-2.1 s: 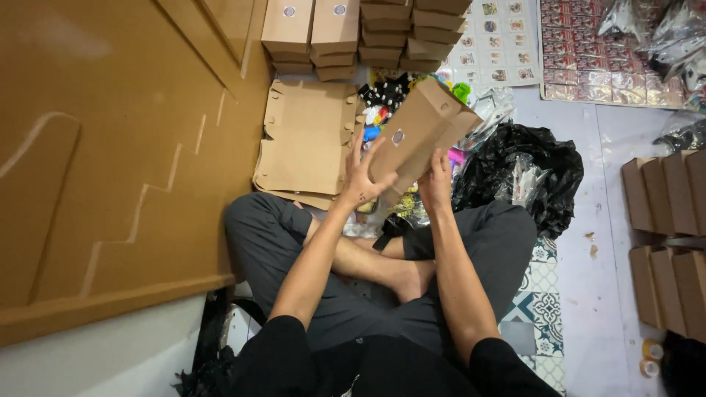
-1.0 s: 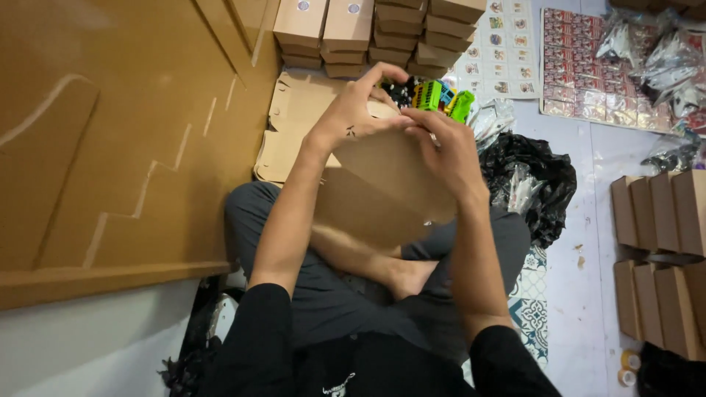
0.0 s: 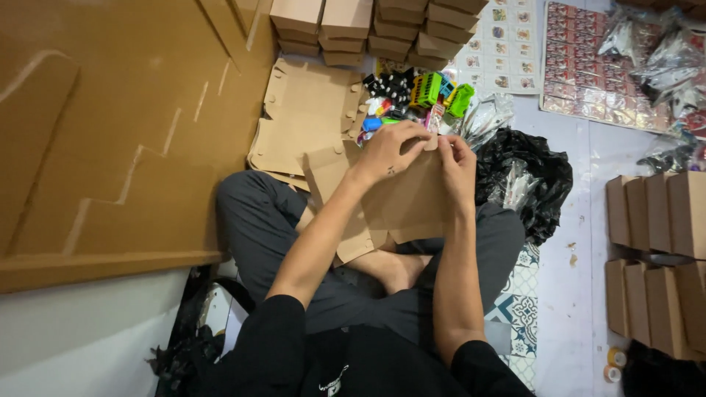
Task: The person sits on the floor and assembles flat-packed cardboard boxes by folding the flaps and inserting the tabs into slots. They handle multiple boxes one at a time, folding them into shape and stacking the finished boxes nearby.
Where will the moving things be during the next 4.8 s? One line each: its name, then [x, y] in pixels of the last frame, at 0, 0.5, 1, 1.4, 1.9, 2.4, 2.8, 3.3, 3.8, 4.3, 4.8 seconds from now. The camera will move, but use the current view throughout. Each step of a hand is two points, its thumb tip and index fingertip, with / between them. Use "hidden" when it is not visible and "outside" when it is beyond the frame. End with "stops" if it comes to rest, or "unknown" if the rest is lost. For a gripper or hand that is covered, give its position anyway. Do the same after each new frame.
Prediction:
brown cardboard clamshell box: [381, 201] [381, 203] [384, 205] [384, 204] [383, 204] [382, 203] [386, 200] [388, 195] [389, 195] [401, 202] [405, 202]
left hand: [422, 145]/[428, 138] [429, 143]/[427, 142] [428, 151]/[426, 139] [427, 164]/[422, 152] [423, 157]/[423, 138] [419, 150]/[418, 149] [411, 151]/[409, 155] [407, 153]/[398, 151] [404, 153]/[394, 148] [407, 160]/[408, 141] [411, 168]/[401, 157]
right hand: [444, 139]/[437, 143] [435, 144]/[433, 142] [440, 144]/[436, 145] [443, 145]/[441, 145] [431, 146]/[430, 147] [423, 149]/[425, 145] [433, 150]/[433, 147] [440, 150]/[439, 148] [446, 151]/[451, 141] [414, 153]/[411, 136] [411, 154]/[410, 155]

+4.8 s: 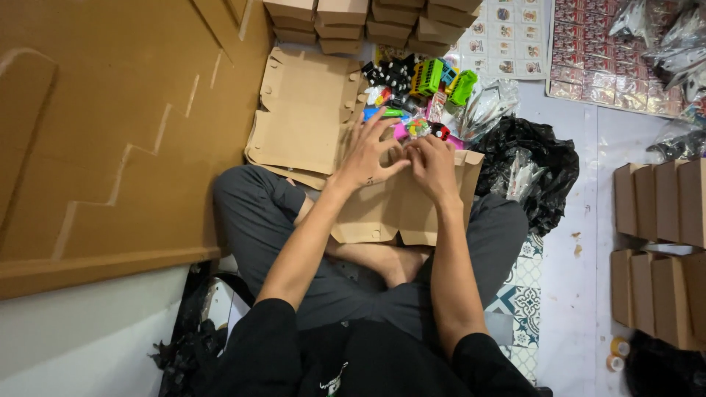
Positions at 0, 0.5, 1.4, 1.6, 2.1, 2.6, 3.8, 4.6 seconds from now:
brown cardboard clamshell box: [402, 198] [404, 196] [409, 191] [410, 191] [409, 183] [395, 185] [407, 193] [409, 195]
left hand: [408, 163]/[397, 152] [405, 148]/[398, 146] [407, 149]/[403, 145] [396, 150]/[404, 143] [357, 124]/[352, 109] [348, 132]/[355, 112] [394, 141]/[385, 141] [379, 144]/[367, 145]
right hand: [407, 148]/[406, 149] [407, 149]/[410, 146] [406, 145]/[410, 146] [409, 145]/[409, 144] [422, 145]/[414, 142] [408, 146]/[407, 131] [390, 149]/[391, 145] [395, 148]/[397, 147]

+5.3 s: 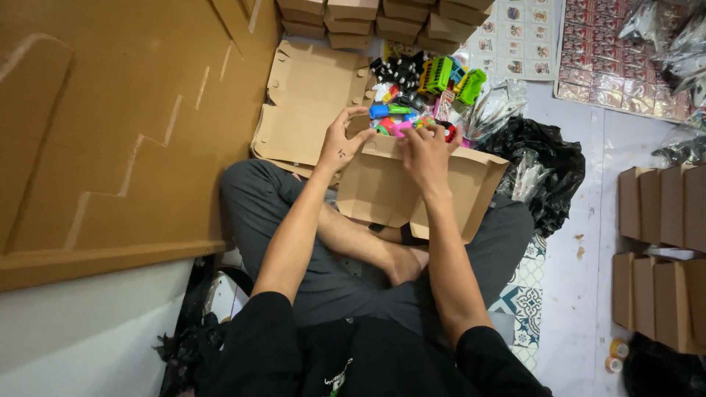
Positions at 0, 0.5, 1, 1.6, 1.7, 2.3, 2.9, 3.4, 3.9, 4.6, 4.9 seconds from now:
brown cardboard clamshell box: [419, 190] [424, 187] [422, 187] [424, 186] [423, 187] [421, 185] [379, 135] [422, 126] [414, 202] stops
left hand: [377, 132]/[367, 108] [361, 128]/[367, 132] [374, 134]/[370, 126] [368, 125]/[367, 131] [371, 126]/[370, 129] [377, 132]/[376, 120] [334, 108]/[331, 98] [315, 108]/[347, 108] [401, 123]/[403, 104] [407, 128]/[416, 117] [410, 134]/[413, 126]
right hand: [403, 140]/[401, 135] [397, 137]/[400, 136] [394, 137]/[398, 136] [373, 129]/[377, 130] [374, 127]/[377, 129] [378, 124]/[374, 125] [443, 133]/[443, 132] [491, 127]/[508, 114] [433, 149]/[432, 134] [427, 151]/[424, 134] [433, 147]/[424, 145]

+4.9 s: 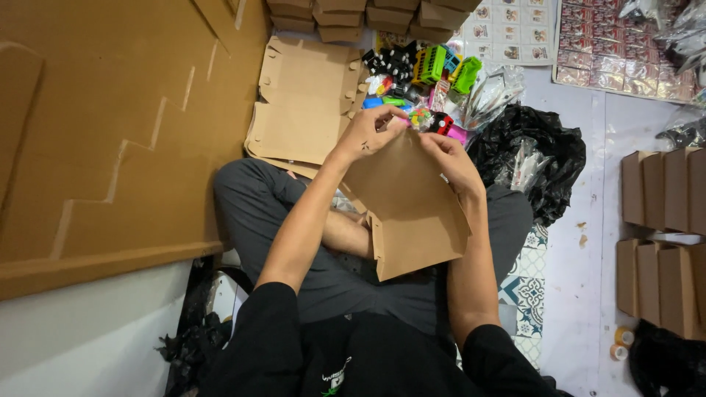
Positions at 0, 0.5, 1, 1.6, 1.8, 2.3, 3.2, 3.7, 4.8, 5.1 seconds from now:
brown cardboard clamshell box: [406, 201] [402, 203] [398, 201] [394, 196] [390, 193] [382, 183] [390, 176] [387, 177] [377, 158] [371, 157]
left hand: [401, 128]/[405, 119] [406, 130]/[409, 106] [404, 136]/[408, 114] [407, 137]/[399, 134] [404, 136]/[395, 132] [396, 132]/[391, 131] [405, 150]/[401, 145] [408, 148]/[405, 143] [402, 132]/[399, 133] [411, 138]/[404, 134]
right hand: [425, 140]/[417, 139] [404, 158]/[408, 141] [410, 151]/[409, 151] [411, 159]/[410, 153] [414, 158]/[411, 156] [425, 149]/[418, 150] [425, 152]/[420, 156] [419, 163]/[418, 157] [431, 140]/[427, 135] [426, 143]/[428, 131]

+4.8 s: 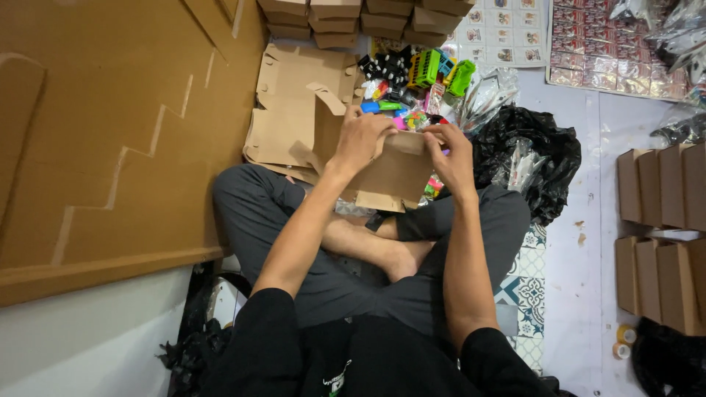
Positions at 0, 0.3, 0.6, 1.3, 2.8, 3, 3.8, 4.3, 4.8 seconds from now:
brown cardboard clamshell box: [373, 157] [367, 156] [361, 147] [365, 152] [394, 177] [392, 173] [395, 171] [387, 174] [387, 170]
left hand: [397, 130]/[394, 131] [406, 136]/[399, 132] [414, 132]/[415, 127] [423, 123]/[420, 122] [361, 125]/[356, 127] [359, 121]/[355, 109] [443, 114]/[435, 115] [439, 133]/[436, 129] [439, 134]/[437, 130]
right hand: [426, 137]/[422, 132] [421, 141]/[423, 128] [429, 132]/[434, 121] [434, 125]/[428, 119] [440, 133]/[443, 120] [441, 132]/[439, 121] [453, 134]/[451, 124] [449, 134]/[448, 131] [446, 134]/[446, 133]

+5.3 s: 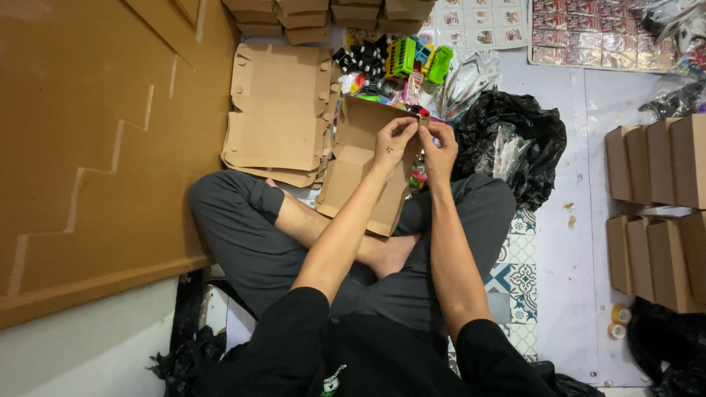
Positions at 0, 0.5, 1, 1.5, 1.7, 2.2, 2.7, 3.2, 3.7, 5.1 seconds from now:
brown cardboard clamshell box: [367, 165] [363, 167] [364, 164] [361, 157] [362, 158] [359, 155] [357, 162] [360, 160] [388, 144] [380, 163]
left hand: [419, 125]/[416, 119] [411, 127]/[411, 121] [413, 128]/[414, 122] [409, 122]/[410, 116] [412, 122]/[412, 119] [419, 124]/[416, 127] [411, 116]/[404, 125] [416, 119]/[409, 122] [319, 92]/[314, 78] [325, 107]/[329, 113]
right hand: [420, 128]/[425, 127] [422, 129]/[425, 127] [420, 131]/[421, 128] [417, 129]/[419, 124] [418, 129]/[416, 122] [420, 127]/[422, 119] [412, 144]/[419, 116] [400, 141]/[419, 109] [443, 113]/[440, 102] [339, 113]/[341, 105]

